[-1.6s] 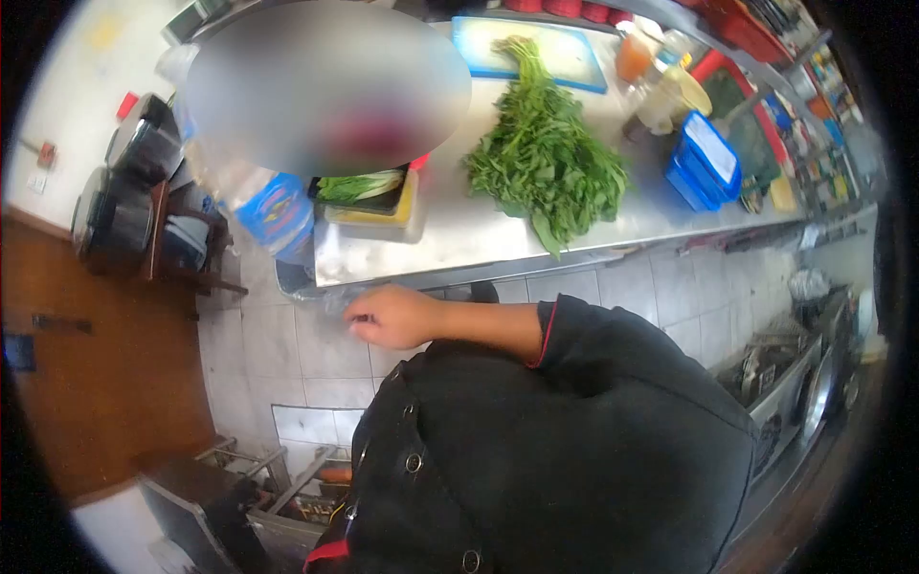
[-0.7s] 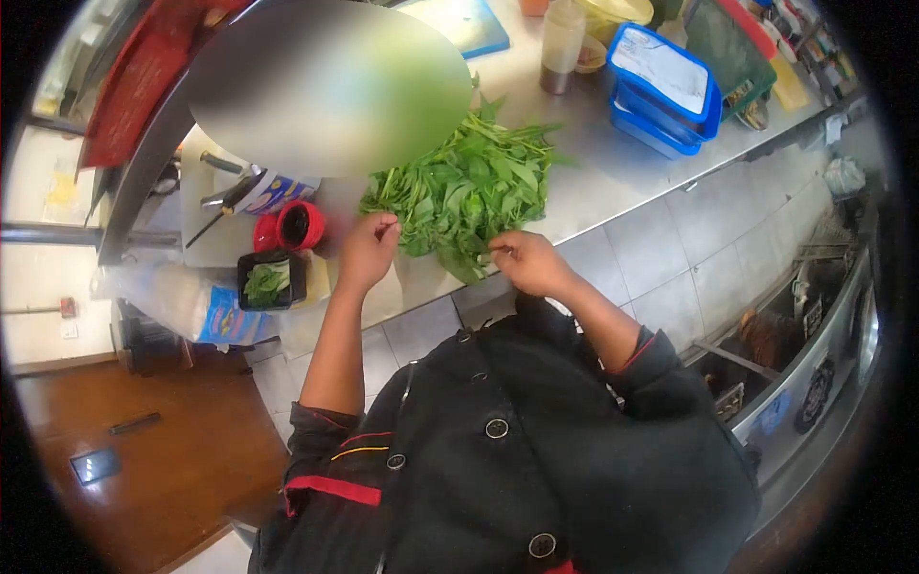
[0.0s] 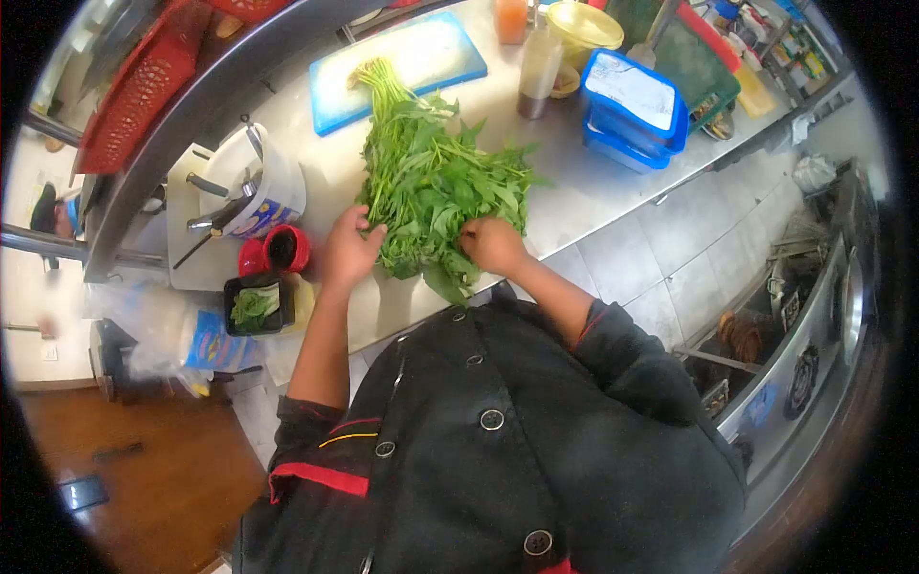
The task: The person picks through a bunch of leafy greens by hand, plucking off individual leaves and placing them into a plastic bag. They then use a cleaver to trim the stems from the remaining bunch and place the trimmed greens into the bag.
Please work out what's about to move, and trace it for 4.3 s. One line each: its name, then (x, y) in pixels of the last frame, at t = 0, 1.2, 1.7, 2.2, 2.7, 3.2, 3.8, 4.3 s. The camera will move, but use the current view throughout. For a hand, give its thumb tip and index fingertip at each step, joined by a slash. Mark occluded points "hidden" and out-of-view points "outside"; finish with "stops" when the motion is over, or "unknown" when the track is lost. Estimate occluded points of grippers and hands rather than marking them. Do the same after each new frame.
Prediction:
bunch of leafy greens: (431, 187) (403, 184) (441, 189) (457, 188) (456, 184) (462, 167) (415, 186) (403, 199)
left hand: (378, 222)/(366, 209) (389, 124)/(390, 138) (415, 168)/(405, 156) (383, 233)/(375, 222) (467, 142)/(430, 135) (446, 160)/(406, 126) (384, 175)/(393, 166) (364, 224)/(350, 200)
right hand: (466, 239)/(466, 228) (432, 169)/(418, 169) (489, 182)/(466, 182) (548, 186)/(526, 181) (478, 215)/(489, 201) (484, 239)/(485, 202) (501, 222)/(508, 209) (501, 263)/(500, 258)

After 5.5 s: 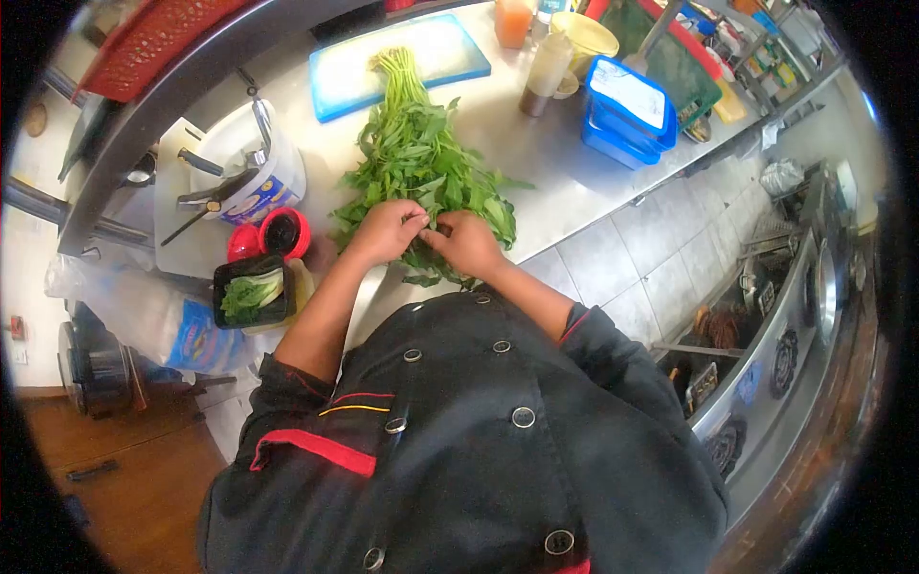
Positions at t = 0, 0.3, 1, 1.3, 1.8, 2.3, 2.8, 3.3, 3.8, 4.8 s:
left hand: (423, 216)/(419, 216) (420, 211)/(416, 210) (424, 206)/(421, 198) (470, 216)/(476, 208) (447, 232)/(450, 220) (427, 239)/(421, 228) (440, 202)/(425, 215) (439, 212)/(436, 211) (448, 206)/(438, 215) (420, 219)/(408, 214)
right hand: (433, 230)/(442, 229) (451, 221)/(452, 224) (485, 221)/(480, 228) (488, 230)/(483, 239) (521, 246)/(520, 262) (466, 235)/(465, 233) (457, 221)/(458, 222) (463, 207)/(471, 214) (458, 221)/(461, 228) (441, 239)/(449, 238)

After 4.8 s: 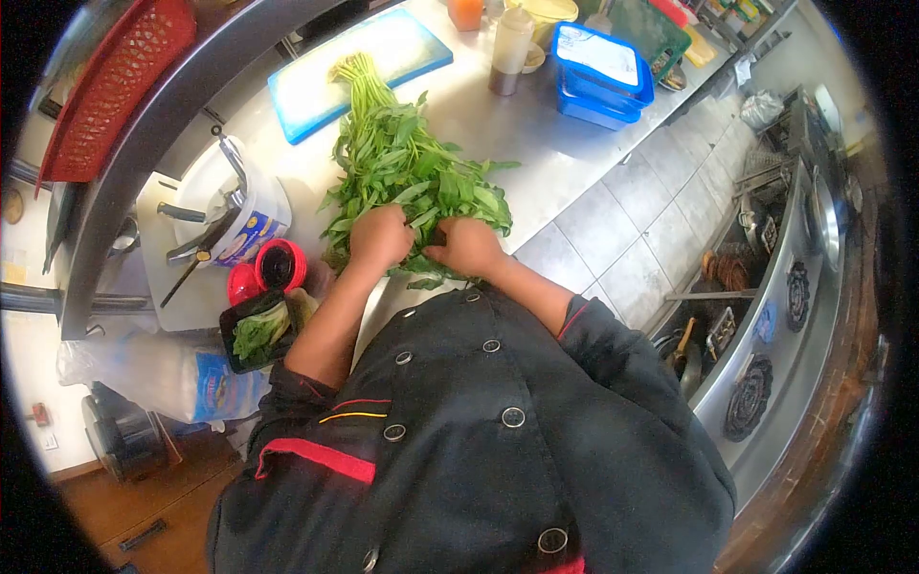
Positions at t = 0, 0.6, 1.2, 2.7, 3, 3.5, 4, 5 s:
bunch of leafy greens: (402, 172) (400, 169) (399, 170) (412, 170) (412, 170) (399, 170) (388, 185) (387, 182)
left hand: (412, 225)/(398, 222) (431, 218)/(426, 225) (435, 206)/(430, 214) (425, 201)/(430, 216) (422, 236)/(411, 231) (401, 211)/(394, 193) (398, 257)/(387, 262) (367, 257)/(364, 257)
right hand: (437, 241)/(444, 237) (446, 219)/(449, 221) (433, 226)/(444, 226) (521, 201)/(517, 215) (508, 221)/(500, 226) (450, 239)/(454, 233) (452, 224)/(454, 226) (457, 227)/(457, 234)

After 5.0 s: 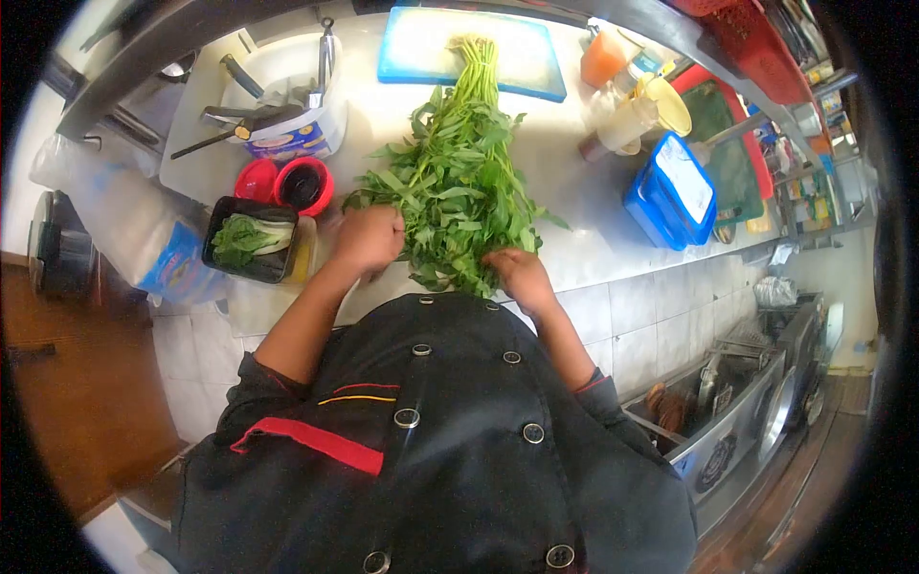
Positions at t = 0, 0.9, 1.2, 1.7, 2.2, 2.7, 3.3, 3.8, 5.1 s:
bunch of leafy greens: (457, 175) (474, 188) stops
left hand: (398, 232)/(394, 229) (443, 258)/(441, 250) (427, 260)/(431, 247) (452, 265)/(451, 255) (458, 254)/(451, 250) (469, 256)/(460, 255) (443, 245)/(441, 248) (435, 245)/(438, 246) (459, 228)/(444, 224)
right hand: (494, 253)/(488, 259) (540, 299)/(531, 301) (547, 304)/(538, 308) (534, 304)/(525, 307) (509, 324)/(502, 324) (518, 323)/(509, 324) (527, 318)/(518, 319) (494, 276)/(495, 277) (490, 258)/(502, 255)

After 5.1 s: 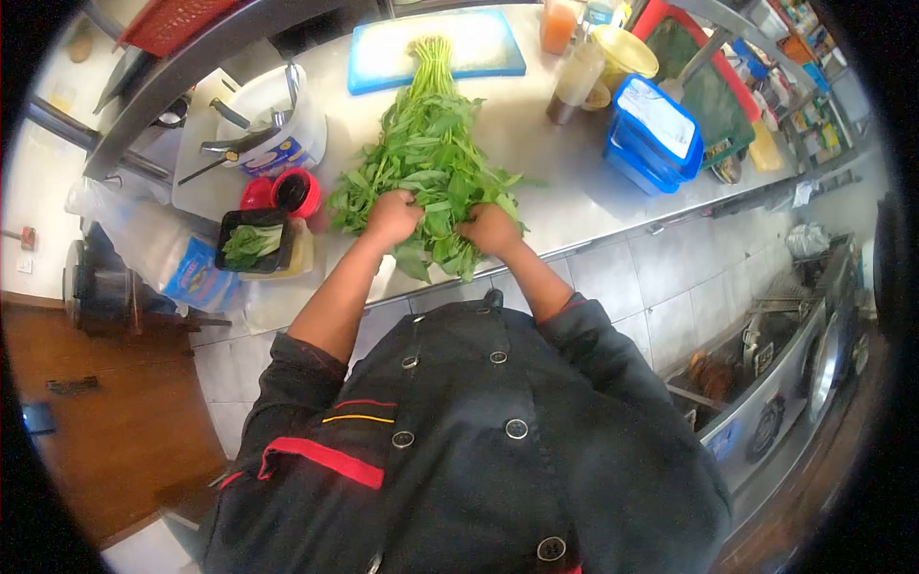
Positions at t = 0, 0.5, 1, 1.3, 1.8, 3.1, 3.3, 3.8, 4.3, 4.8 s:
left hand: (423, 203)/(412, 203) (415, 203)/(411, 207) (403, 209)/(398, 217) (410, 226)/(405, 227) (416, 229)/(407, 229) (411, 216)/(411, 219) (410, 227)/(412, 227) (411, 234)/(406, 231) (413, 228)/(405, 221) (411, 239)/(404, 236)
right hand: (458, 226)/(473, 223) (425, 224)/(435, 222) (427, 211)/(439, 210) (417, 211)/(432, 203) (421, 200)/(432, 206) (444, 206)/(439, 212) (454, 207)/(459, 212) (506, 194)/(503, 200) (506, 246)/(499, 250) (442, 208)/(439, 195)

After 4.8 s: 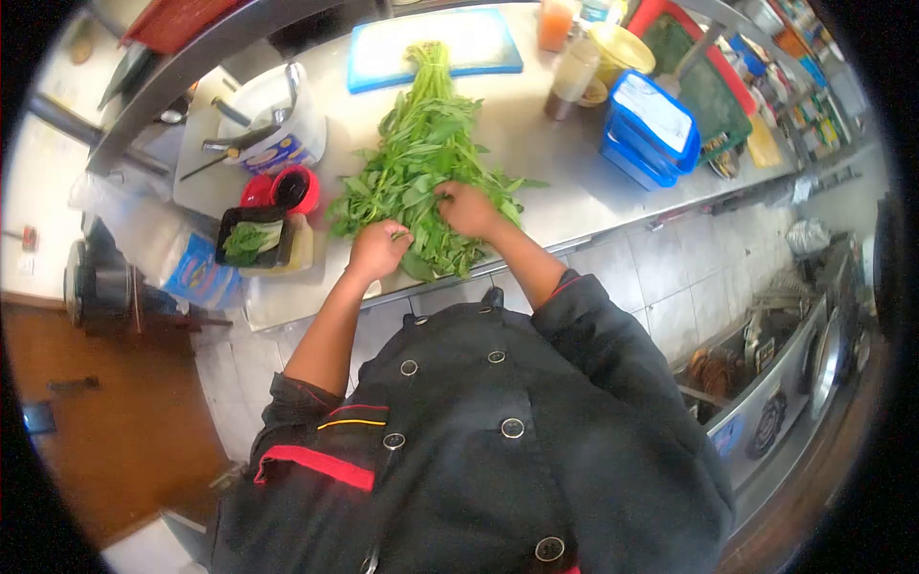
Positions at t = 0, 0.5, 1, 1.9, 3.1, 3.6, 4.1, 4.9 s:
left hand: (410, 234)/(404, 231) (419, 213)/(414, 207) (422, 203)/(419, 212) (427, 209)/(425, 214) (410, 211)/(403, 216) (413, 208)/(410, 214) (415, 198)/(409, 200) (436, 194)/(436, 185)
right hand: (441, 203)/(437, 190) (444, 200)/(441, 188) (433, 211)/(433, 205) (439, 218)/(438, 213) (445, 223)/(444, 218) (431, 214)/(433, 207) (432, 200)/(431, 193) (457, 187)/(457, 189)

